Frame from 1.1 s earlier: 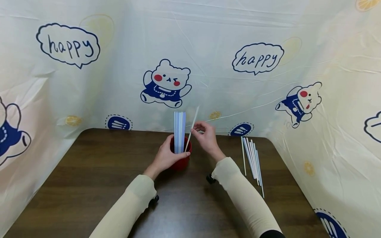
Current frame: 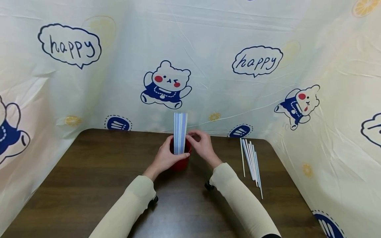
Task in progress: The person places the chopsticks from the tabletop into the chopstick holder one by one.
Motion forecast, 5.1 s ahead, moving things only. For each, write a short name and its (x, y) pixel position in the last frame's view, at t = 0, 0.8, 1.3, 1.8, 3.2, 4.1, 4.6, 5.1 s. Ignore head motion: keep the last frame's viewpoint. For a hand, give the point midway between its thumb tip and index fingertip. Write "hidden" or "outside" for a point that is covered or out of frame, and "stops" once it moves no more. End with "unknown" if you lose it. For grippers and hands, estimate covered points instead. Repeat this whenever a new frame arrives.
pale green straw-like chopstick: (242, 157) (242, 157) hidden hidden (228, 155) (212, 162) (210, 134) (206, 121)
right hand: (181, 135) (215, 135) (226, 142) (227, 145) (223, 148) (207, 148) (209, 123) (206, 111)

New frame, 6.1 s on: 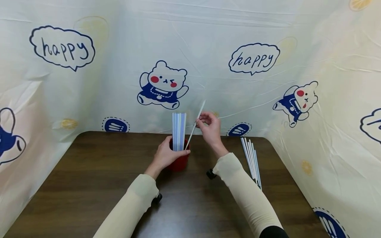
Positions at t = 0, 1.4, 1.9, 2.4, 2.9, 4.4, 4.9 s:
pale green straw-like chopstick: (195, 126) (186, 133) stops
lavender-blue straw-like chopstick: (245, 156) (245, 156) (245, 156) hidden hidden (220, 158) (215, 157)
right hand: (192, 118) (184, 129) (202, 127) (224, 139) (233, 146) (215, 149) (209, 145)

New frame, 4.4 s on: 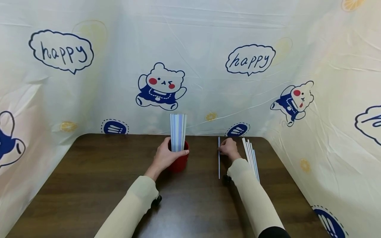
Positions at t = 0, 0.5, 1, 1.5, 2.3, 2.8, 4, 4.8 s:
lavender-blue straw-like chopstick: (219, 158) (213, 157) (207, 138) (203, 122) (190, 129) (186, 133) stops
right hand: (214, 149) (208, 146) (204, 125) (201, 112) (186, 126) (180, 133) (207, 133) (233, 147)

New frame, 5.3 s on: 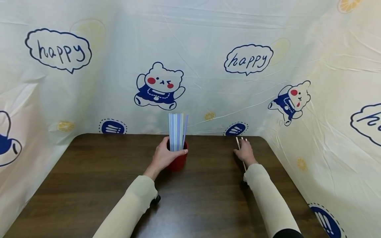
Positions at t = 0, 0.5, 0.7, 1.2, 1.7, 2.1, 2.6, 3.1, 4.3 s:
pale pink straw-like chopstick: (241, 154) (233, 154) (230, 155) (218, 161) (206, 149) (201, 130) (197, 120) (189, 130) (184, 133)
right hand: (232, 145) (229, 147) (226, 149) (214, 151) (203, 139) (200, 120) (197, 111) (183, 127) (203, 124)

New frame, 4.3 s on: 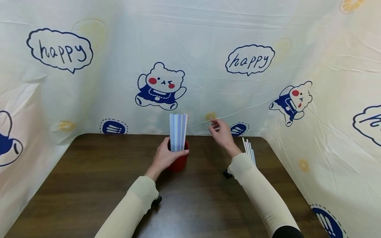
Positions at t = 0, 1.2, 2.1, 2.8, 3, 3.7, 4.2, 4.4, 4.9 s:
pale pink straw-like chopstick: (245, 147) (247, 154) (243, 155) (229, 156) (225, 158) (213, 139) (206, 121) (201, 119) (193, 126)
right hand: (204, 125) (237, 145) (236, 146) (224, 150) (221, 150) (208, 130) (202, 113) (198, 112) (187, 123)

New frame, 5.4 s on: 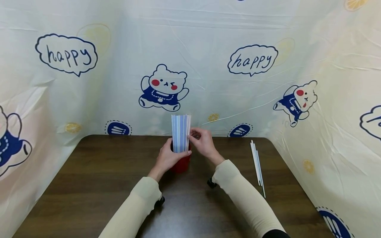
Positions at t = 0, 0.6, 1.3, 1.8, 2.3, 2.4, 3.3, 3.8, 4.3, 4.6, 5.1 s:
pale pink straw-like chopstick: (255, 164) (255, 164) (255, 164) (252, 161) (250, 160) (251, 160) (227, 166) (217, 148) (204, 125) (197, 123) (193, 131)
right hand: (182, 134) (187, 133) (223, 137) (239, 147) (242, 147) (242, 148) (221, 152) (212, 132) (209, 110) (204, 108) (192, 121)

